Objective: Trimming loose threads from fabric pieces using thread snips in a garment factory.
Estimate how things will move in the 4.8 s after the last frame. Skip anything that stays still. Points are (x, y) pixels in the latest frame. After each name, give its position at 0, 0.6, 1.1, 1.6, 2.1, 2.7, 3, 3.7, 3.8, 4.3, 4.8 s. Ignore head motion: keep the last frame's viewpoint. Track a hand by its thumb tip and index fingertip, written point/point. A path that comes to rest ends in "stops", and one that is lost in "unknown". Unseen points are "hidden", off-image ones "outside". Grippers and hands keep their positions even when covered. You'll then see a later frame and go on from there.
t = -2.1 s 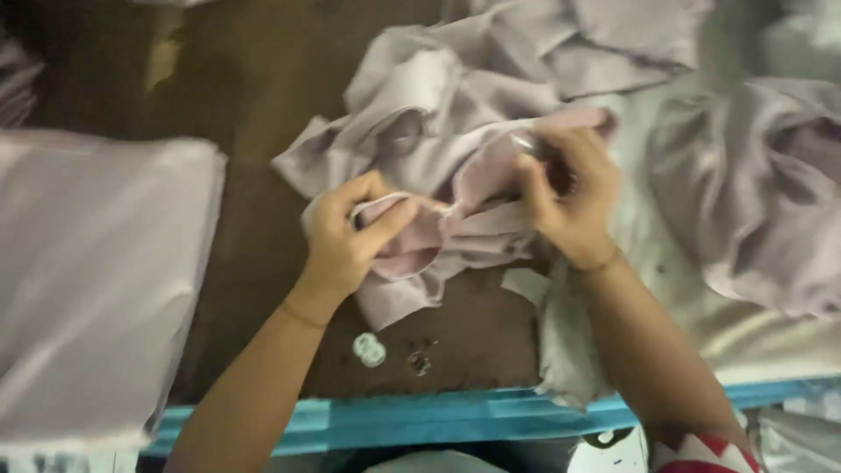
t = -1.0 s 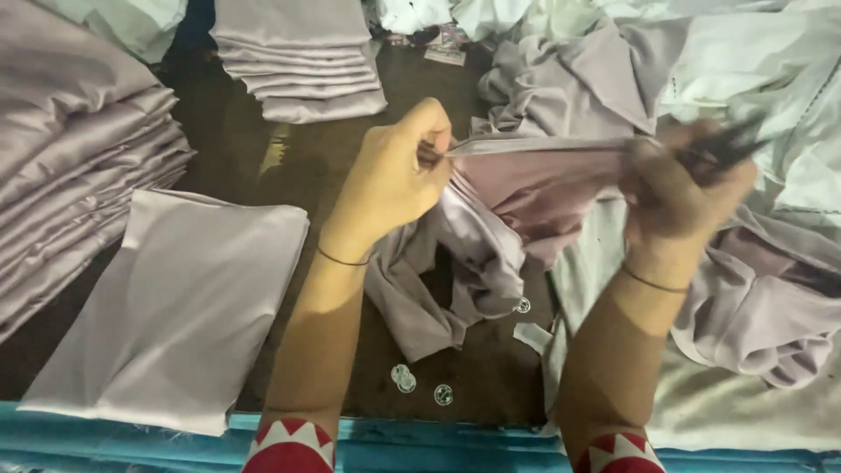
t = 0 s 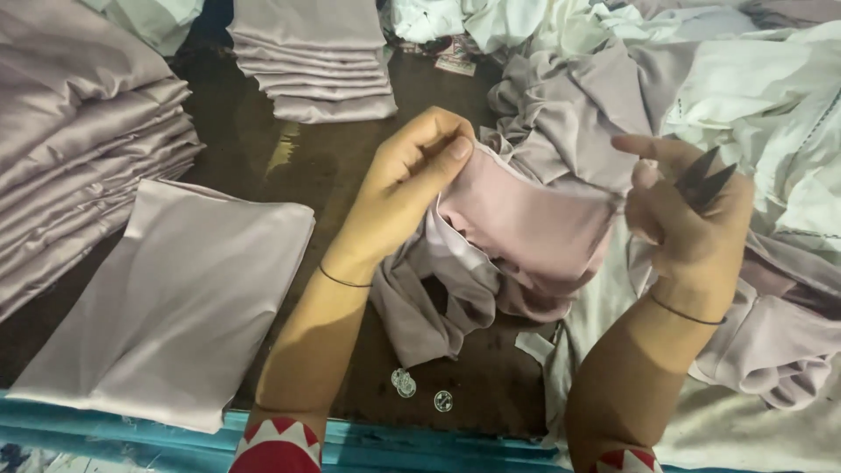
mauve satin fabric piece: (499, 250) (511, 258) (545, 237) (535, 231) (532, 268) (528, 264) (517, 269) (508, 261) (509, 259) (510, 260) (516, 268)
thread snips: (699, 187) (674, 183) outside outside (767, 186) (725, 183) (702, 190) (651, 192) (653, 190) (625, 227) (595, 211)
left hand: (465, 143)/(473, 154) (491, 203)/(517, 170) (424, 155)/(429, 136) (378, 107)/(400, 107) (486, 232)/(479, 215) (514, 212)/(511, 183) (531, 201)/(479, 208) (509, 174)/(524, 156) (508, 167)/(520, 148) (518, 165)/(524, 149) (530, 187)/(544, 172)
right hand: (645, 163)/(622, 150) (600, 172)/(592, 181) (831, 168)/(819, 218) (786, 162)/(778, 215) (695, 161)/(681, 182) (669, 160)/(654, 175) (646, 163)/(639, 206) (591, 189)/(598, 188) (593, 184)/(599, 187) (582, 216)/(602, 162) (566, 220)/(589, 177)

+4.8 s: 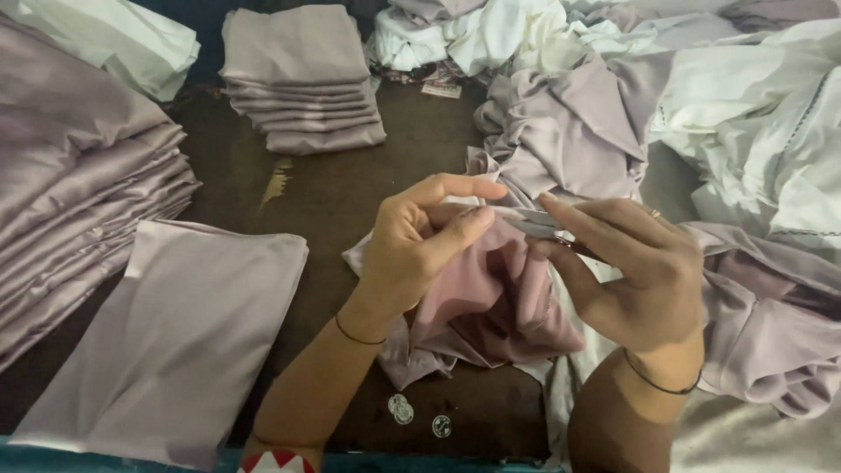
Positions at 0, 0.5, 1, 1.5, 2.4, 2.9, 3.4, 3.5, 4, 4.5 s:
mauve satin fabric piece: (484, 296) (480, 294) (478, 294) (479, 295) (475, 302) (466, 289) (472, 300) stops
thread snips: (559, 234) (554, 231) (553, 235) (548, 233) (627, 226) (602, 239) (573, 250) (571, 249) (564, 248) (560, 248)
left hand: (491, 215)/(504, 199) (488, 218)/(500, 204) (487, 221)/(499, 209) (486, 224)/(499, 210) (469, 243)/(458, 239) (460, 210)/(448, 212) (469, 240)/(453, 237) (467, 241)/(453, 242) (471, 238)/(455, 248) (475, 241)/(456, 251)
right hand: (533, 244)/(549, 202) (535, 246)/(549, 206) (535, 250)/(549, 210) (542, 247)/(543, 218) (561, 233)/(571, 230) (549, 245)/(574, 195) (544, 255)/(564, 224) (545, 258)/(565, 227) (556, 253)/(573, 235) (561, 253)/(566, 230)

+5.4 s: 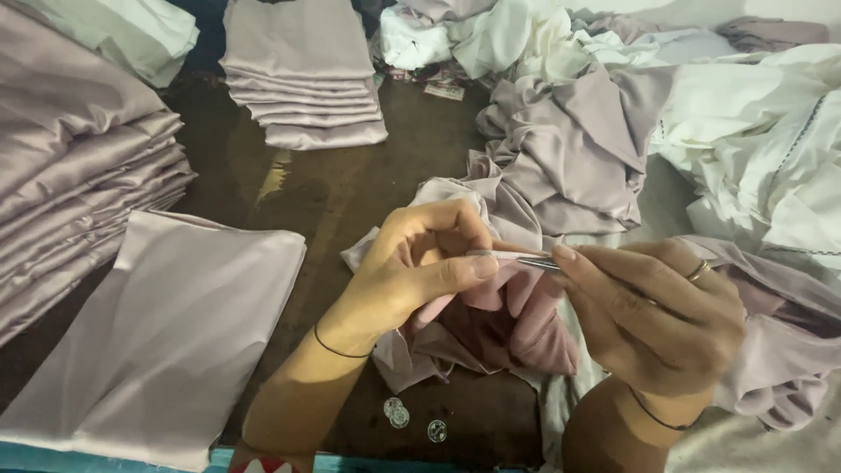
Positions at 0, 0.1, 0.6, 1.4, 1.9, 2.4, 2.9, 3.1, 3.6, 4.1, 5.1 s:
mauve satin fabric piece: (481, 309) (481, 311) (489, 310) (490, 304) (486, 310) (490, 315) (483, 316) (483, 318) (487, 325) (479, 319) (470, 314)
thread snips: (552, 265) (552, 264) (560, 267) (561, 262) (566, 270) (564, 278) (555, 277) (551, 274) (558, 276) (551, 273) (621, 247)
left hand: (494, 262)/(473, 271) (494, 262)/(476, 272) (498, 258)/(479, 272) (494, 256)/(474, 272) (496, 258)/(488, 242) (501, 273)/(519, 247) (496, 273)/(514, 248) (496, 271)/(517, 246) (499, 270)/(515, 250) (493, 263)/(514, 237) (462, 241)/(485, 223)
right hand: (564, 269)/(562, 263) (574, 269)/(562, 263) (569, 269)/(561, 258) (575, 262)/(563, 258) (577, 269)/(572, 264) (580, 275)/(571, 269) (574, 280)/(559, 273) (572, 279)/(559, 270) (571, 280)/(560, 268) (565, 280)/(554, 259) (555, 241)/(563, 249)

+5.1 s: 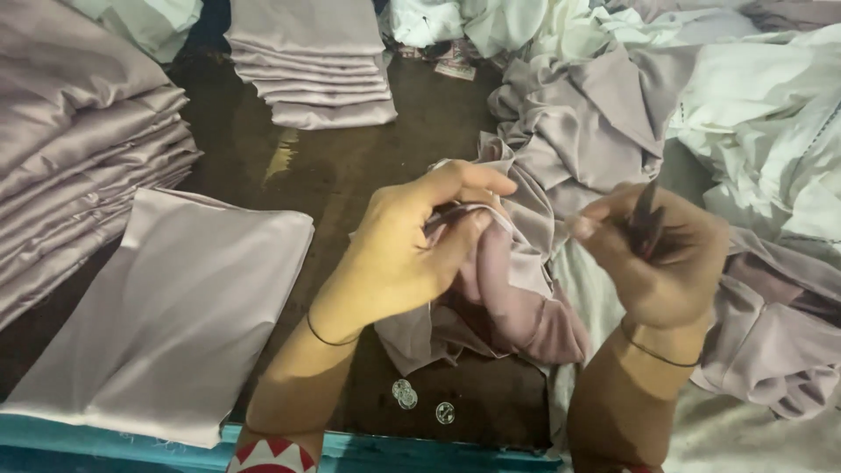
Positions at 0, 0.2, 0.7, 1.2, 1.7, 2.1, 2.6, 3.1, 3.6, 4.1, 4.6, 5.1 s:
mauve satin fabric piece: (489, 289) (489, 288) (496, 284) (495, 280) (501, 279) (507, 286) (508, 288) (497, 276) (492, 272) (493, 271) (495, 271) (498, 262)
thread snips: (645, 223) (630, 201) (684, 199) (622, 200) (600, 245) (593, 248) (593, 253) (621, 248) (625, 223) (602, 233) (567, 210) (573, 211)
left hand: (481, 215)/(507, 195) (488, 210)/(508, 197) (496, 252)/(503, 215) (500, 197)/(503, 220) (498, 218)/(494, 236) (502, 232)/(493, 256) (502, 240)/(499, 261) (488, 188)/(492, 222) (478, 180)/(493, 193) (463, 169)/(483, 176) (470, 164)/(494, 213) (483, 170)/(484, 258)
right hand: (576, 217)/(584, 225) (546, 239)/(547, 204) (611, 215)/(605, 214) (567, 208)/(576, 191) (562, 255)/(592, 223) (567, 260)/(593, 231) (574, 265)/(585, 235) (577, 267)/(606, 222) (591, 235)/(613, 197) (559, 250)/(594, 210) (535, 224)/(575, 195) (544, 220)/(583, 197)

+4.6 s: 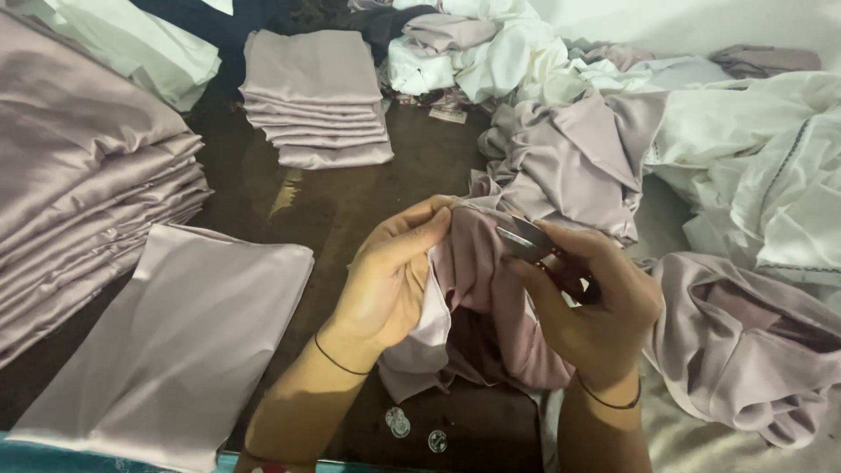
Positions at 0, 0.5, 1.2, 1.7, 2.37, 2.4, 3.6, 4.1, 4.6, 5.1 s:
thread snips: (539, 247) (544, 248) (589, 233) (724, 253) (655, 250) (648, 251) (551, 271) (586, 265) (648, 253) (633, 245)
left hand: (447, 209)/(468, 251) (457, 215)/(458, 291) (459, 207)/(467, 270) (456, 264)/(467, 259) (429, 210)/(432, 227) (430, 210)/(430, 231) (483, 250)/(508, 255) (483, 254)/(505, 262) (483, 243)/(495, 245) (481, 236)/(495, 231)
right hand: (511, 260)/(544, 234) (518, 256)/(551, 235) (564, 254)/(582, 217) (643, 251)/(643, 257) (594, 253)/(607, 265) (590, 249)/(603, 260) (534, 280)/(549, 237) (523, 289)/(525, 249) (594, 250)/(592, 257) (581, 244)/(580, 249)

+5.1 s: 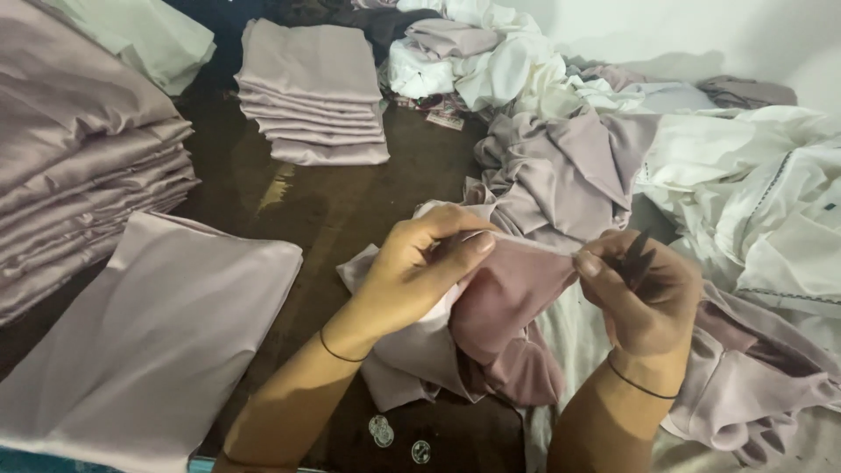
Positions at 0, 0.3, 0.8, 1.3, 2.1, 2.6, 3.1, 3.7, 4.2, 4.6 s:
thread snips: (635, 263) (582, 248) (564, 270) (572, 272) (550, 288) (541, 289) (561, 291) (549, 293) (541, 294) (551, 299)
left hand: (487, 245)/(499, 240) (486, 225)/(497, 233) (483, 238)/(504, 245) (488, 246)/(514, 247) (500, 261)/(465, 312) (498, 266)/(470, 324) (491, 258)/(467, 317) (503, 270)/(462, 324) (505, 271)/(452, 322) (503, 271)/(460, 322)
right hand: (583, 259)/(582, 264) (559, 253)/(576, 211) (538, 281)/(557, 247) (542, 283)/(567, 243) (544, 291)/(554, 272) (540, 289)/(546, 281) (546, 297)/(569, 270) (540, 296)/(554, 277) (544, 295)/(552, 284) (550, 303)/(565, 282)

